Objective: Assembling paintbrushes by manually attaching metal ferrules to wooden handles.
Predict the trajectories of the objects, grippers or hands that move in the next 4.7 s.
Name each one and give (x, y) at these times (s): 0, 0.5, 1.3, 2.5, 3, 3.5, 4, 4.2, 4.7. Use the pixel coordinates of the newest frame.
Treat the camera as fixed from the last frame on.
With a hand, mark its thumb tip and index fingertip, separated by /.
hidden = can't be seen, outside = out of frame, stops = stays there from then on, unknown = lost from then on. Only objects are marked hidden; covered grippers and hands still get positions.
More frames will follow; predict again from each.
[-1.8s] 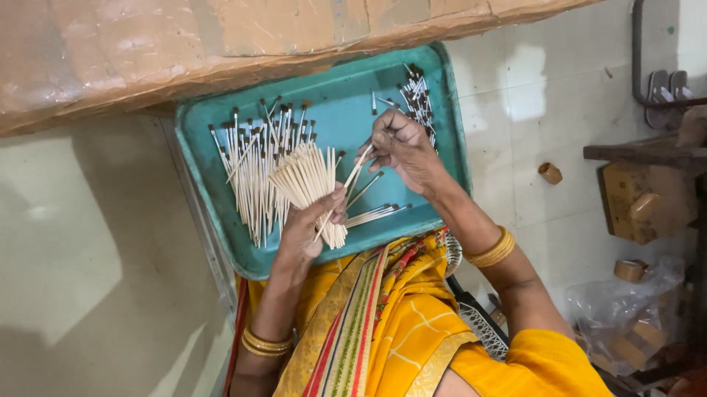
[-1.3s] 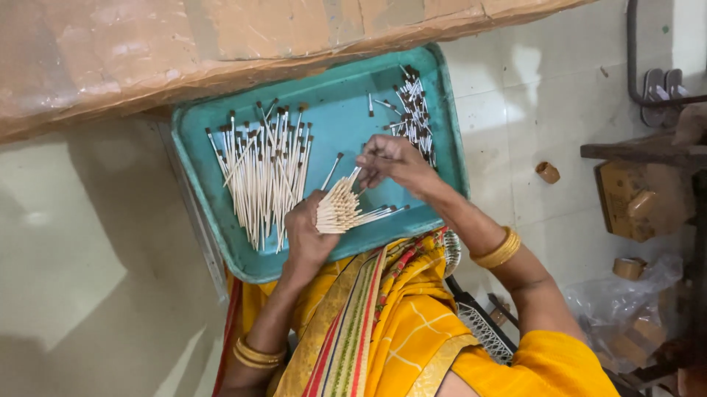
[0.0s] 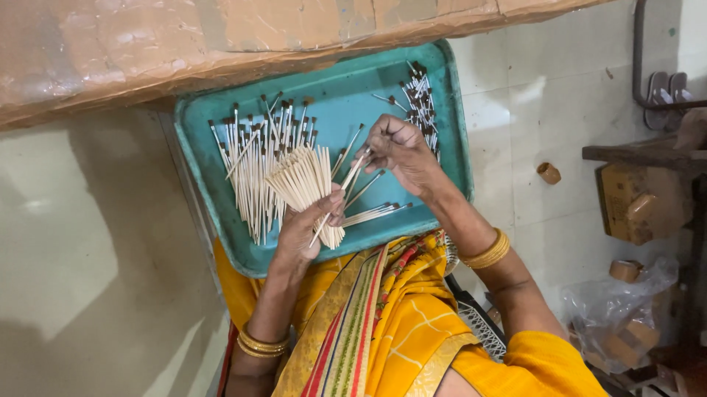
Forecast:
bundle of wooden handles: (308, 193) (343, 214) (305, 191) (296, 190) (303, 190) (327, 195) (322, 205) (327, 196) (316, 192)
thin wooden paintbrush: hidden hidden hidden hidden (338, 192) (357, 175) (352, 173) stops
left hand: (336, 197)/(335, 188) (346, 213)/(338, 200) (328, 197)/(332, 187) (320, 202)/(311, 189) (332, 196)/(332, 188) (346, 199)/(341, 188) (346, 199)/(340, 193) (353, 194)/(342, 186) (347, 194)/(345, 184)
right hand: (372, 140)/(373, 145) (360, 160)/(360, 164) (369, 134)/(367, 137) (383, 103)/(381, 99) (373, 138)/(373, 142) (371, 147)/(373, 151) (360, 146)/(372, 148) (358, 138)/(366, 141) (370, 130)/(355, 139)

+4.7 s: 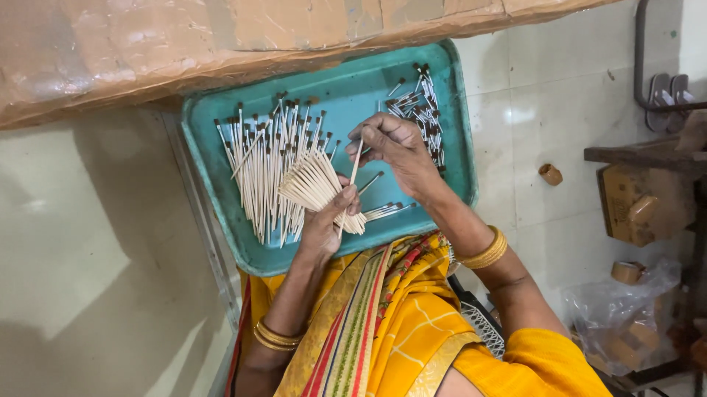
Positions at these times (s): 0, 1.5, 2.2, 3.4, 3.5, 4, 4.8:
bundle of wooden handles: (318, 190) (301, 193) (311, 183) (311, 187) (313, 188) (303, 200) (310, 192)
thin wooden paintbrush: hidden hidden hidden (341, 191) (343, 193) (347, 166) hidden
left hand: (350, 192)/(347, 182) (329, 200)/(320, 188) (343, 191)/(342, 183) (338, 194)/(340, 187) (341, 195)/(342, 187) (327, 207)/(321, 198) (339, 197)/(340, 187)
right hand: (373, 128)/(358, 137) (377, 103)/(375, 95) (379, 132)/(381, 136) (374, 135)/(374, 138) (374, 140)/(375, 143) (381, 115)/(378, 102) (370, 141)/(372, 144)

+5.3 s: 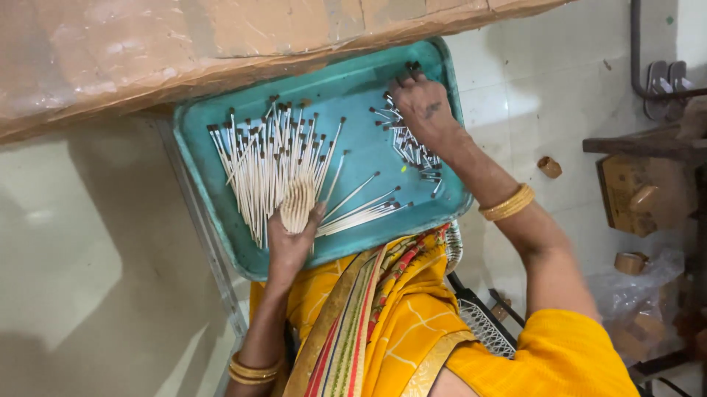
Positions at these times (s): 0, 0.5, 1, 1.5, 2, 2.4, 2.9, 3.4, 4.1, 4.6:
bundle of wooden handles: (297, 206) (294, 195) (296, 196) (302, 213) (293, 197) (302, 193) (289, 209) (299, 197) (331, 214) (307, 193)
left hand: (320, 206)/(313, 200) (322, 200)/(322, 183) (332, 198)/(329, 189) (317, 215)/(312, 203) (323, 202)/(317, 188) (334, 199)/(331, 190) (311, 214)/(305, 207) (326, 198)/(327, 189) (337, 212)/(326, 196) (317, 209)/(309, 187)
right hand: (395, 105)/(392, 90) (360, 119)/(363, 113) (357, 141)/(362, 143) (392, 113)/(383, 105) (366, 123)/(366, 124) (356, 154)/(358, 155) (399, 96)/(396, 79) (356, 139)/(357, 142) (354, 154)/(356, 155) (401, 98)/(398, 83)

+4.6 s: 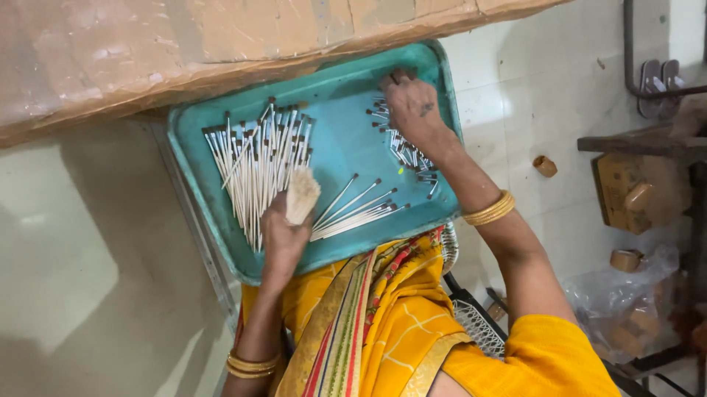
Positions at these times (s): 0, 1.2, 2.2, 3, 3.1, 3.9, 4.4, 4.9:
bundle of wooden handles: (302, 196) (288, 200) (285, 211) (290, 201) (303, 203) (289, 204) stops
left hand: (312, 213)/(303, 191) (314, 203)/(315, 193) (309, 218)/(303, 212) (323, 205)/(322, 198) (323, 208)/(319, 198) (318, 212)/(311, 199) (316, 208)/(317, 198) (323, 214)/(314, 202)
right hand: (393, 101)/(390, 86) (357, 128)/(356, 126) (375, 98)/(365, 87) (342, 159)/(344, 162) (335, 161)/(338, 165) (334, 142)/(335, 145) (345, 145)/(346, 149) (331, 160)/(334, 161)

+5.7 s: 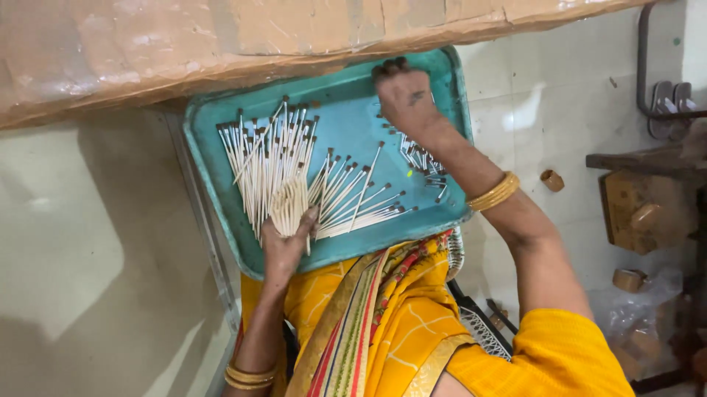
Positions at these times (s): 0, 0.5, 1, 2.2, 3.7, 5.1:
bundle of wooden handles: (289, 207) (363, 190) (309, 190) (296, 200) stops
left hand: (314, 212)/(312, 209) (354, 211)/(353, 191) (336, 197)/(329, 181) (321, 207)/(316, 196) (315, 207)/(310, 199) (318, 206)/(306, 188)
right hand: (392, 96)/(384, 81) (387, 105)/(383, 85) (378, 127)/(377, 126) (391, 104)/(390, 95) (399, 99)/(395, 89) (390, 105)/(385, 98)

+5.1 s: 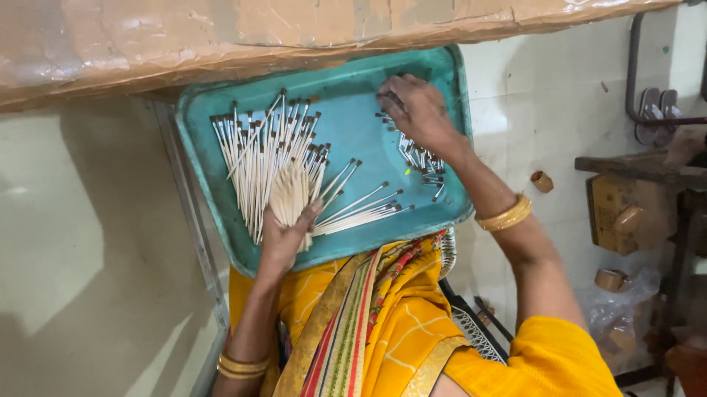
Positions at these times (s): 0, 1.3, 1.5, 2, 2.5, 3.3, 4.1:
bundle of wooden handles: (291, 195) (289, 199) (299, 193) (303, 192) (314, 194) (309, 200) (296, 196)
left hand: (316, 203)/(304, 184) (313, 202)/(311, 195) (325, 197)/(318, 184) (328, 196)/(332, 186) (340, 203)/(338, 192) (317, 208)/(314, 196) (325, 201)/(326, 192)
right hand: (390, 103)/(385, 95) (390, 105)/(390, 94) (385, 105)/(390, 96) (372, 138)/(371, 140) (366, 154)/(368, 157) (378, 122)/(374, 111) (358, 146)/(358, 148)

